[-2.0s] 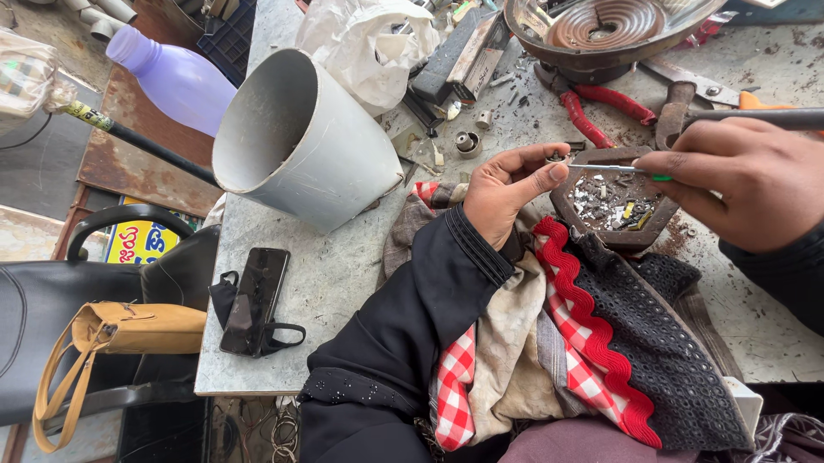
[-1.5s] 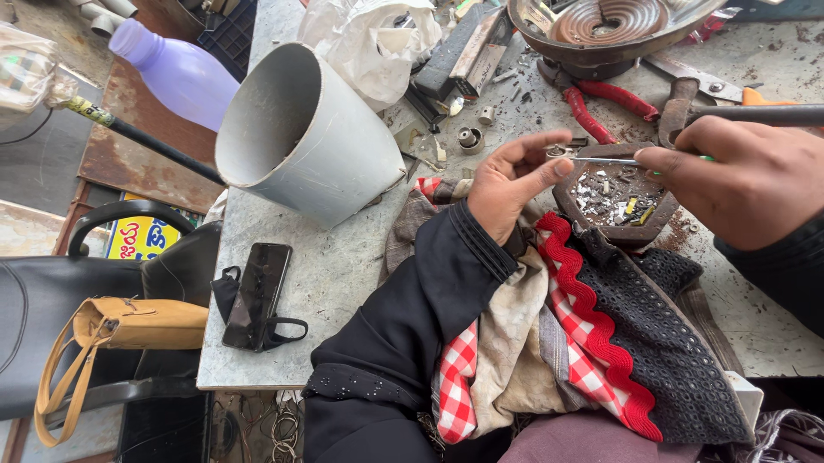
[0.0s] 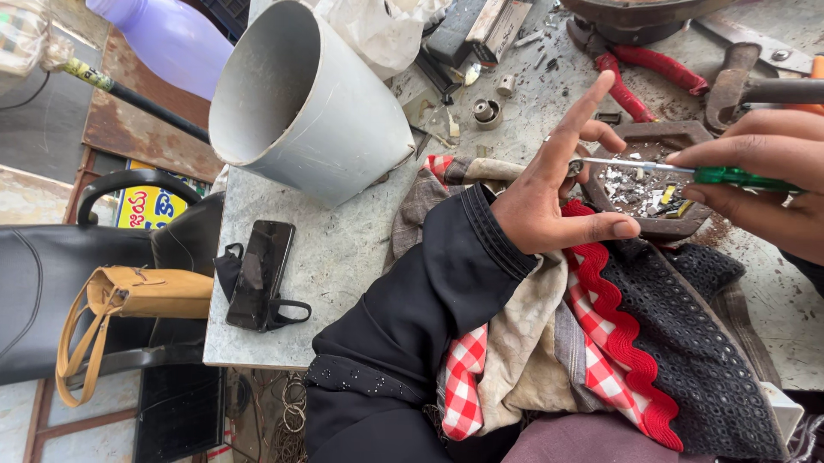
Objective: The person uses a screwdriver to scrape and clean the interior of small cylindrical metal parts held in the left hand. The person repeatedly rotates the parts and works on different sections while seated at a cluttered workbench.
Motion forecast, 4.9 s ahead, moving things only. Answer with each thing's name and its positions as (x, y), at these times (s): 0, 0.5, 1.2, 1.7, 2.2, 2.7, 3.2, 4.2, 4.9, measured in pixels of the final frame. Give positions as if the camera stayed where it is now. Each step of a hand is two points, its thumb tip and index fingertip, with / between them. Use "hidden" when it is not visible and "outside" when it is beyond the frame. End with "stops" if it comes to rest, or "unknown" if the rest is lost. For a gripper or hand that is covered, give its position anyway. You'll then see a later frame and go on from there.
green-handled screwdriver: (689, 172) (708, 157) (697, 153) (695, 158) (693, 159) (685, 159) (685, 164) (697, 163) (697, 159)
small cylindrical metal part: (573, 168) (553, 139) (588, 131) (583, 127) (584, 127) (586, 125) (589, 133) (603, 158) (602, 156)
left hand: (631, 238)/(596, 88) (552, 160)/(577, 93) (580, 138)/(599, 105) (563, 134)/(589, 98) (567, 133)/(589, 107) (574, 135)/(594, 107) (584, 146)/(597, 113) (606, 175)/(617, 148) (604, 170)/(617, 147)
right hand: (696, 199)/(677, 161) (703, 189)/(693, 151) (699, 177)/(684, 144) (699, 179)/(685, 153) (697, 179)/(684, 154) (694, 178)/(678, 155) (696, 178)/(679, 156) (698, 188)/(677, 155) (725, 187)/(672, 146)

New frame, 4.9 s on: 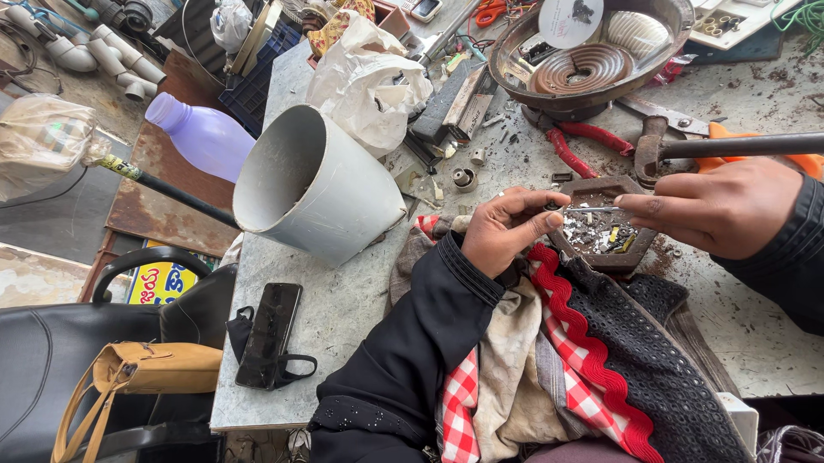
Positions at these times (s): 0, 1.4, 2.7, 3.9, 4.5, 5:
green-handled screwdriver: (633, 208) (631, 189) (635, 185) (637, 187) (630, 187) (629, 187)
small cylindrical metal part: (554, 210) (546, 199) (547, 198) (544, 192) stops
left hand: (557, 222)/(566, 202) (550, 210)/(556, 191) (549, 209)/(556, 187) (538, 199)/(548, 177) (542, 204)/(546, 180) (543, 204)/(546, 181)
right hand: (661, 230)/(611, 199) (646, 206)/(659, 185) (651, 199)/(645, 172) (653, 203)/(649, 176) (645, 200)/(642, 170) (646, 204)/(645, 172)

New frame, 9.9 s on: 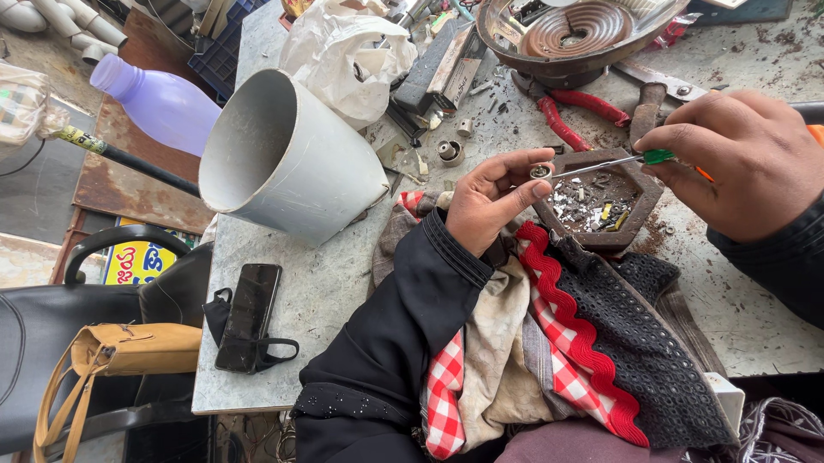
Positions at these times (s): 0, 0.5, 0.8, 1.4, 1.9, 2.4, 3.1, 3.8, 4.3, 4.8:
green-handled screwdriver: (640, 157) (639, 161) (638, 162) (649, 154) (649, 166) (651, 169) (624, 164) (620, 172) (621, 173) (623, 157)
small cylindrical metal part: (541, 172) (541, 173) (539, 169) (535, 168) (553, 177) (560, 176) (538, 161) (528, 156) stops
left hand: (543, 191)/(547, 155) (542, 191)/(548, 158) (538, 189)/(545, 156) (541, 188)/(544, 154) (554, 196)/(559, 160) (559, 195)/(567, 158) (535, 175)/(543, 147) (528, 170)/(531, 142) stops
right hand: (655, 167)/(648, 145) (653, 171)/(650, 147) (650, 181)/(649, 148) (664, 166)/(657, 145) (652, 171)/(663, 158) (649, 175)/(643, 143) (647, 182)/(635, 151) (633, 192)/(630, 166) (631, 190)/(630, 168) (645, 178)/(631, 142)

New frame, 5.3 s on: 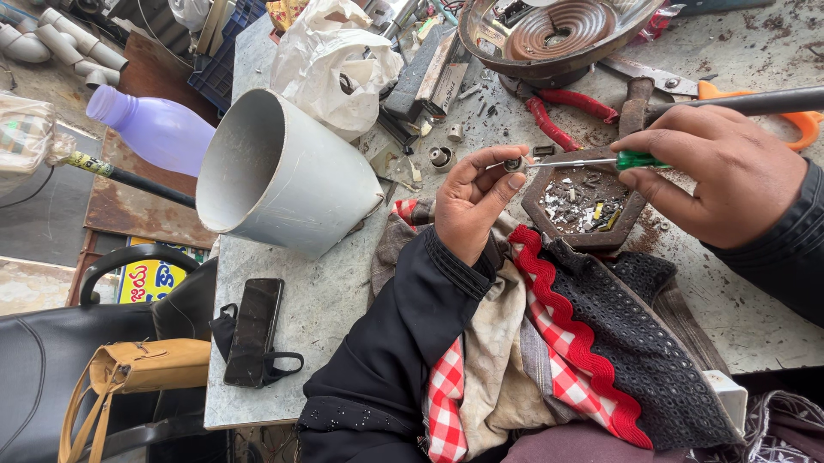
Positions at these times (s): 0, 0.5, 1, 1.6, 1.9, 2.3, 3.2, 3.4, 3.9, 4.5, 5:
green-handled screwdriver: (614, 161) (617, 167) (615, 170) (616, 174) (619, 161) (619, 162) (623, 160) (626, 162) (641, 159) (649, 163) (655, 158)
small cylindrical metal part: (516, 165) (515, 163) (515, 164) (518, 168) (519, 169) (521, 170) (523, 170) (525, 174) (531, 176) (537, 179) (542, 185)
left hand: (516, 181)/(514, 153) (515, 180)/(511, 153) (516, 181)/(511, 156) (518, 185)/(512, 161) (522, 186)/(516, 162) (523, 186)/(516, 164) (524, 187)/(519, 164) (526, 189)/(521, 166) (537, 195)/(533, 168) (545, 202)/(543, 172) (549, 208)/(548, 174)
right hand: (635, 179)/(628, 146) (639, 188)/(632, 153) (626, 190)/(628, 160) (632, 179)/(626, 169) (639, 180)/(623, 151) (640, 177)/(631, 146) (641, 171)/(633, 144) (652, 177)/(639, 150) (659, 171)/(650, 149) (659, 177)/(642, 144) (676, 160)/(664, 156)

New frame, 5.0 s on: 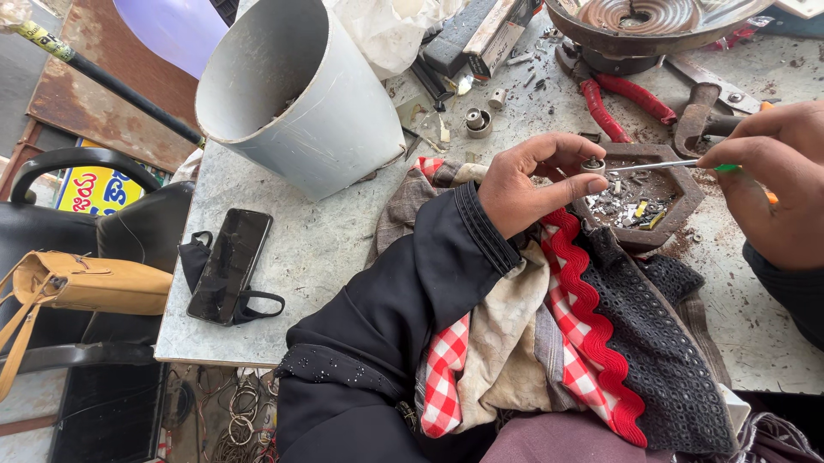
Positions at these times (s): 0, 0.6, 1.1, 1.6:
green-handled screwdriver: (703, 162) (729, 139) (734, 143) (686, 186)
left hand: (597, 190)/(601, 156) (604, 193)/(625, 169) (605, 185)/(630, 165) (620, 209)/(641, 182)
right hand: (722, 167)/(715, 160) (738, 151)/(739, 141) (746, 156)/(740, 135) (678, 203)/(667, 170)

